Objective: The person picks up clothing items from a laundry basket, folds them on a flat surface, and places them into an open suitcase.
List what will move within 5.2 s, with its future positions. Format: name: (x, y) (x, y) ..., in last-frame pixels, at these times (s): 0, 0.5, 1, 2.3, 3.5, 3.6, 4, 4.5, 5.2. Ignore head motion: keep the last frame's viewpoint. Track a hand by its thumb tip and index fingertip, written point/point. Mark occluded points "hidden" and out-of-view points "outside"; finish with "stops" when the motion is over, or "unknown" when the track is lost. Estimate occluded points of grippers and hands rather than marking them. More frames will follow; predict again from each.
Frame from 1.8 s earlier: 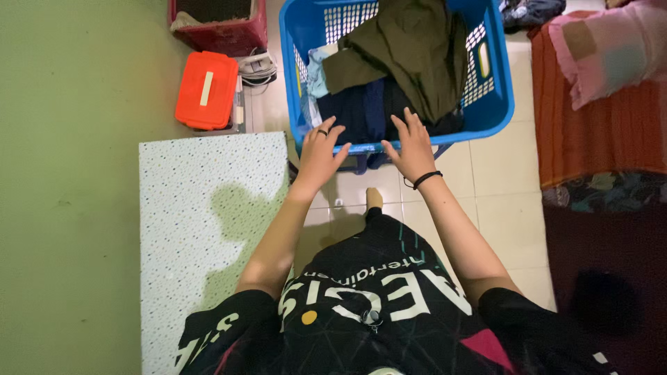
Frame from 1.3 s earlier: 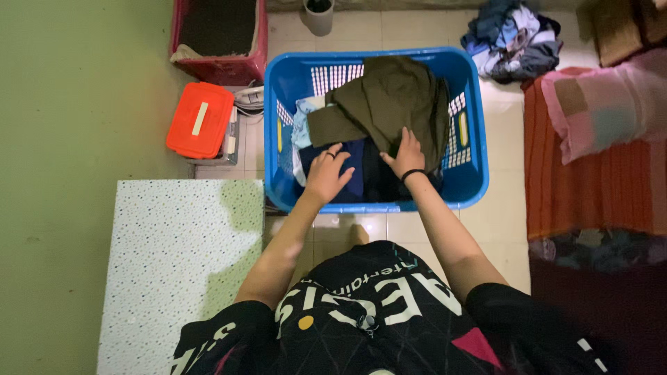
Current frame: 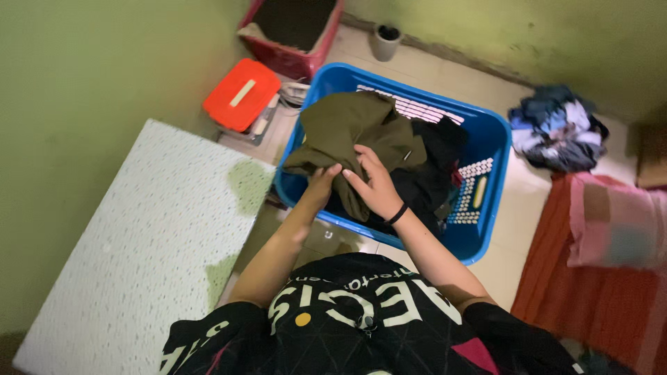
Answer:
olive green shirt: (352, 138) (255, 82) (194, 81) (115, 124) (120, 107) (135, 106) (119, 113) (131, 151) (163, 142)
left hand: (337, 167)/(343, 159) (284, 143)/(280, 132) (211, 133)/(209, 123) (75, 148)/(44, 144) (120, 146)/(90, 118) (107, 153)/(103, 144) (13, 118)/(14, 106) (69, 123)/(45, 105) (88, 122)/(118, 126)
right hand: (347, 175)/(352, 166) (287, 158)/(284, 137) (213, 144)/(208, 118) (234, 63)/(221, 65) (143, 67)/(145, 72) (149, 54)/(157, 62) (156, 63)/(160, 52) (97, 99)/(85, 87) (126, 104)/(121, 92)

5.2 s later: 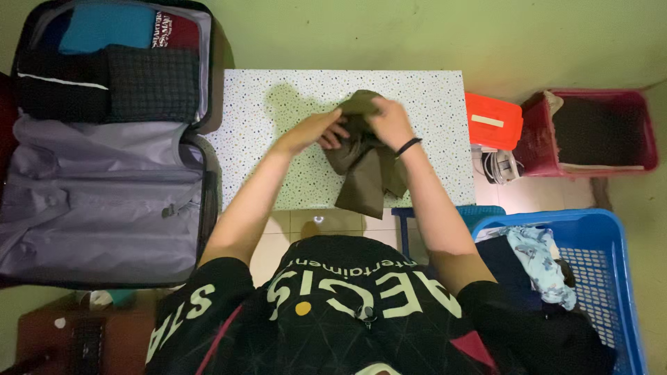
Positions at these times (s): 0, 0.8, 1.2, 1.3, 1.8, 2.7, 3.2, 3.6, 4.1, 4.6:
olive green shirt: (363, 153) (363, 165) (365, 165) (365, 165) (363, 117) (359, 110) (370, 92) (373, 122) (385, 129) (405, 137)
left hand: (338, 110)/(345, 122) (353, 131)/(360, 127) (351, 131)/(353, 116) (346, 127)/(349, 109) (295, 103)/(297, 102) (372, 137)/(359, 153) (296, 69)/(300, 67) (304, 107)/(298, 84) (282, 134)/(279, 125) (262, 140)/(262, 136)
right hand: (368, 116)/(369, 106) (358, 140)/(344, 114) (363, 129)/(363, 115) (362, 124)/(363, 111) (408, 49)/(410, 34) (386, 51)/(405, 50) (459, 56)/(466, 42) (478, 59)/(474, 66) (510, 69)/(508, 69) (573, 92)/(572, 86)

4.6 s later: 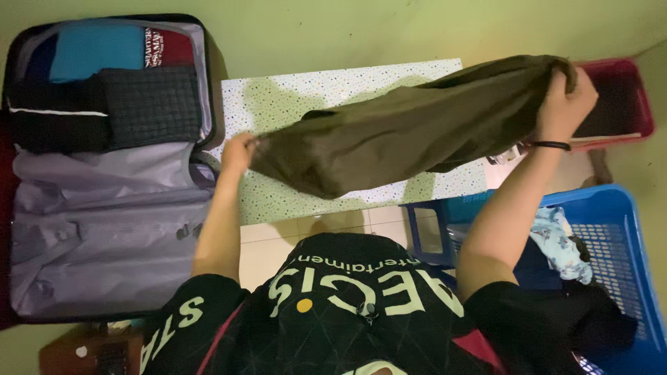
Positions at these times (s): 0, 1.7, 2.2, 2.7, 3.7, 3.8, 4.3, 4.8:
olive green shirt: (396, 130) (369, 6) (344, 126) (339, 128) (333, 133) (333, 133) (335, 121) (335, 121)
left hand: (255, 143)/(256, 140) outside/(75, 9) (238, 176)/(240, 174) (248, 195)/(249, 186) (241, 210)/(237, 202) (243, 212)/(240, 205) (248, 193)/(249, 190) (254, 210)/(254, 202)
right hand: (561, 73)/(560, 67) (624, 7)/outside (462, 160)/(465, 153) (426, 175)/(436, 159) (434, 175)/(440, 169) (433, 175)/(439, 167) (437, 166)/(443, 163) (443, 170)/(447, 169)

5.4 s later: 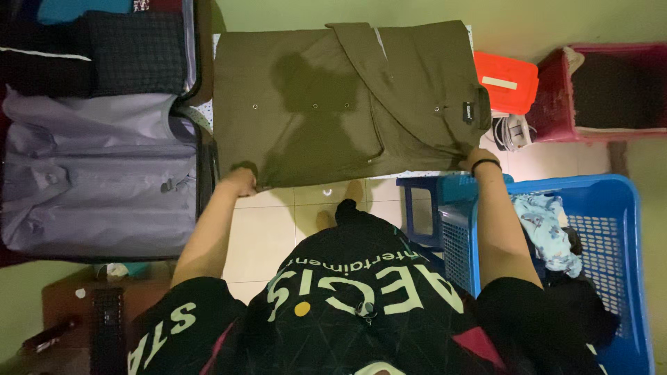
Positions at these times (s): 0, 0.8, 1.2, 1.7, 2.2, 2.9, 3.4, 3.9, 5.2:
olive green shirt: (347, 102) (348, 93) (348, 94) (346, 97) (349, 102) (352, 119) (353, 114) (344, 124) (340, 127)
left hand: (254, 195)/(253, 188) (251, 90)/(239, 66) (251, 138)/(252, 130) (246, 140)/(246, 139) (247, 156)/(248, 155) (247, 176)/(247, 174) (248, 171)/(247, 169) (275, 136)/(271, 134) (321, 3)/outside
right hand: (458, 163)/(467, 153) (473, 99)/(491, 83) (437, 153)/(440, 139) (438, 150)/(443, 140) (442, 162)/(449, 155) (447, 170)/(447, 169) (447, 169)/(454, 161) (456, 156)/(466, 153) (421, 192)/(446, 169)

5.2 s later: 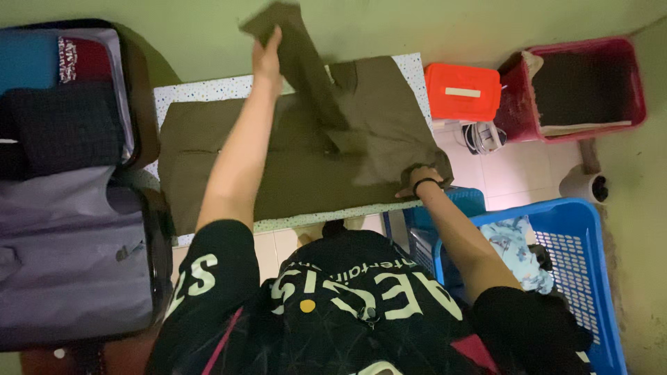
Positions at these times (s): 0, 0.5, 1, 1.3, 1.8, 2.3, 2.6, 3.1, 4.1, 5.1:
olive green shirt: (311, 144) (316, 144) (312, 152) (308, 148) (308, 133) (312, 126) (313, 125) (314, 126) (312, 135) (302, 147)
right hand: (396, 198)/(417, 174) (399, 187)/(423, 172) (404, 174)/(412, 184) (408, 167)/(416, 163) (424, 153)/(437, 146) (429, 146)/(428, 136) (422, 151)/(431, 145) (398, 164)/(417, 141) (404, 103)/(410, 98) (409, 81)/(415, 82)

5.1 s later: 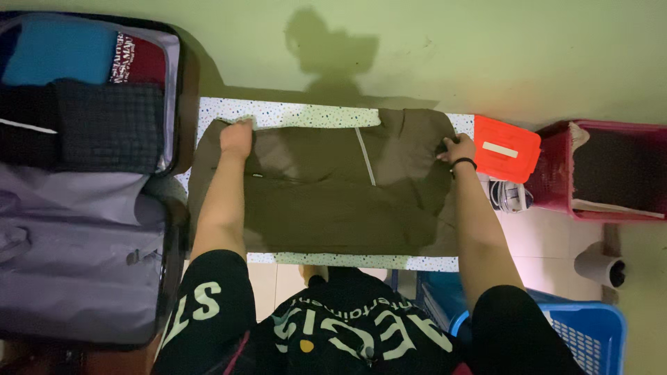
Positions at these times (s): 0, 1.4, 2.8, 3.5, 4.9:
olive green shirt: (328, 187) (352, 182) (352, 196) (353, 198) (339, 202)
left hand: (245, 130)/(246, 126) (241, 195)/(243, 193) (259, 191)/(250, 188) (269, 188)/(265, 168) (328, 142)/(328, 141)
right hand: (444, 137)/(450, 138) (447, 191)/(454, 185) (435, 195)/(447, 178) (435, 193)/(445, 174) (412, 168)/(427, 156)

